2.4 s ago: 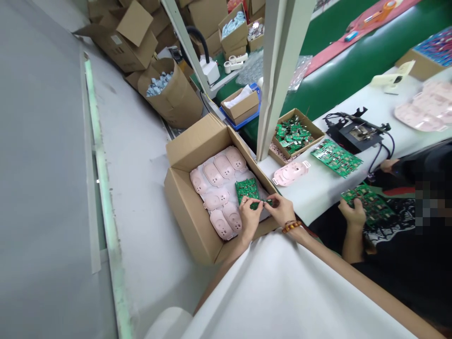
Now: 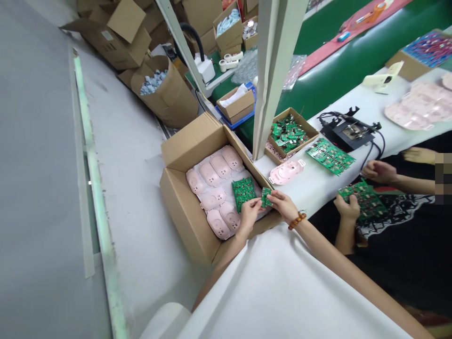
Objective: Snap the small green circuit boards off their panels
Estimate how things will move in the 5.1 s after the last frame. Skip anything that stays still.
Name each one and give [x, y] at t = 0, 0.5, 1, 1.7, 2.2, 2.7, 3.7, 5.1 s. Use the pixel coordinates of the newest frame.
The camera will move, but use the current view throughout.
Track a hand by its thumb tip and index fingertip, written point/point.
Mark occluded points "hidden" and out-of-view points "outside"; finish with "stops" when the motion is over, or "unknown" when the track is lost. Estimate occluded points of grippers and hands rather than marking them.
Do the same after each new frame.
small green circuit board strip: [266, 197] [301, 134] hidden hidden hidden hidden hidden hidden
green circuit board panel: [244, 192] [245, 193] [244, 193] [252, 211] [255, 210] [254, 210] [259, 219] [251, 220]
left hand: [262, 199]/[262, 199] [247, 201]/[236, 193] [238, 198]/[234, 191] [249, 206]/[247, 203] [253, 203]/[250, 200] [251, 203]/[248, 195] [258, 203]/[251, 200] [255, 205]/[249, 203]
right hand: [266, 196]/[270, 196] [297, 132]/[302, 131] [255, 200]/[254, 195] [264, 200]/[270, 206] [270, 194]/[276, 204] [268, 194]/[277, 206] [275, 204]/[283, 221] [275, 207]/[290, 224]

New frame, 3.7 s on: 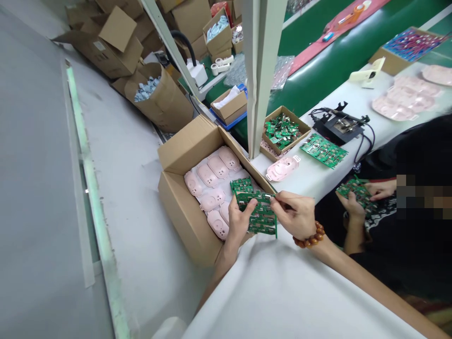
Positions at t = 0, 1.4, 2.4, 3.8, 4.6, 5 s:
green circuit board panel: [257, 212] [250, 213] [242, 214] [246, 218] [250, 217] [250, 219]
left hand: [255, 198]/[249, 196] [253, 200]/[247, 199] [244, 200]/[241, 197] [256, 216]/[244, 201] [259, 215]/[245, 195] [265, 233]/[246, 195]
right hand: [272, 197]/[281, 213] [272, 200]/[288, 215] [264, 207]/[272, 215] [266, 219]/[272, 232] [270, 228]/[285, 244] [271, 230]/[285, 251]

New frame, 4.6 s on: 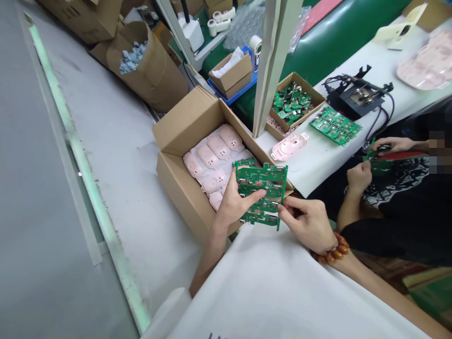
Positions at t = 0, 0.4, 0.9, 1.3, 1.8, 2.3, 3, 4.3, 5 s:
green circuit board panel: [261, 195] [261, 197] [255, 192] [254, 189] [261, 191] [263, 190] [256, 189] [254, 169] [270, 197]
left hand: [269, 193]/[252, 172] [276, 211]/[253, 172] [271, 201]/[244, 168] [269, 200]/[243, 166] [278, 205]/[252, 169] [283, 205]/[256, 166] [272, 202]/[247, 171] [246, 176]/[242, 170] [253, 175]/[256, 171]
right hand: [280, 206]/[296, 221] [282, 208]/[296, 228] [280, 204]/[281, 212] [276, 211]/[285, 223] [279, 211]/[293, 223] [282, 209]/[299, 226] [277, 218]/[295, 231] [281, 192]/[275, 192] [291, 178]/[289, 191]

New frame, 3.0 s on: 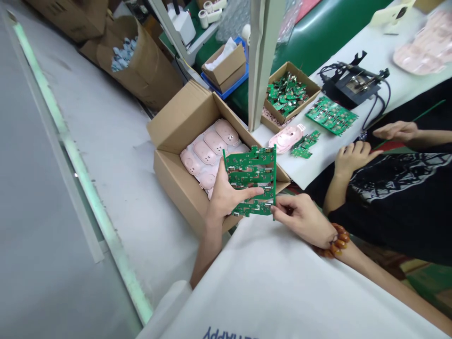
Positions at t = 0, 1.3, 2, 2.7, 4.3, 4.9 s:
green circuit board panel: [251, 181] [249, 162] [266, 189] [255, 193] [255, 191] [253, 189]
left hand: [266, 192]/[241, 164] [241, 169]/[237, 164] [248, 168]/[251, 164] [241, 171]/[239, 171] [244, 169]/[247, 175] [242, 169]/[244, 174]
right hand: [272, 209]/[290, 220] [276, 183]/[271, 184] [285, 169]/[284, 182] [290, 150]/[291, 154] unknown

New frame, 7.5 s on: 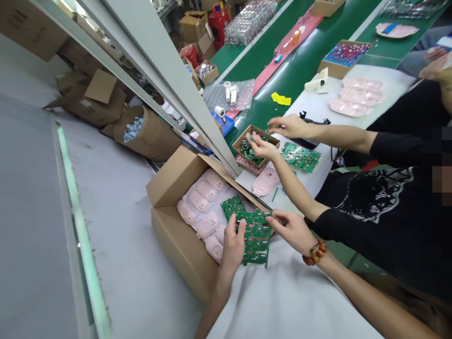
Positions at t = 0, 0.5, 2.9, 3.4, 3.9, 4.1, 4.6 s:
green circuit board panel: [254, 238] [255, 244] [257, 245] [254, 270] [261, 284] [264, 276] [261, 244]
left hand: [240, 220]/[234, 215] [243, 222]/[239, 219] [239, 240]/[234, 231] [233, 242]/[233, 236] [239, 258]/[244, 253] [242, 246]/[245, 242] [229, 213]/[227, 215]

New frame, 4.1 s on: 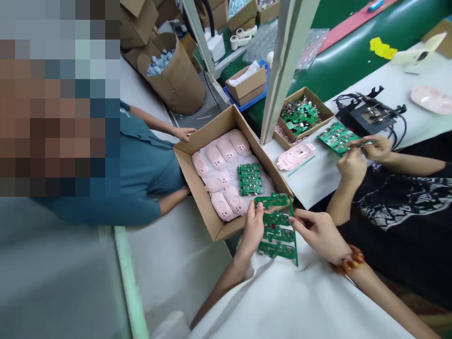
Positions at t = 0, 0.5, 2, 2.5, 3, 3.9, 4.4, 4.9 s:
green circuit board panel: [276, 228] [282, 202] [291, 186] [280, 181] [280, 205] [286, 227] [285, 224] [282, 225]
left hand: [258, 200]/[258, 200] [245, 174]/[241, 175] [298, 169]/[288, 175] unknown
right hand: [285, 218]/[307, 231] [294, 195]/[309, 206] [299, 172]/[303, 180] [285, 184]/[296, 185] [286, 198]/[299, 205] [291, 207]/[312, 212] [291, 211]/[310, 217] [291, 211]/[307, 216]

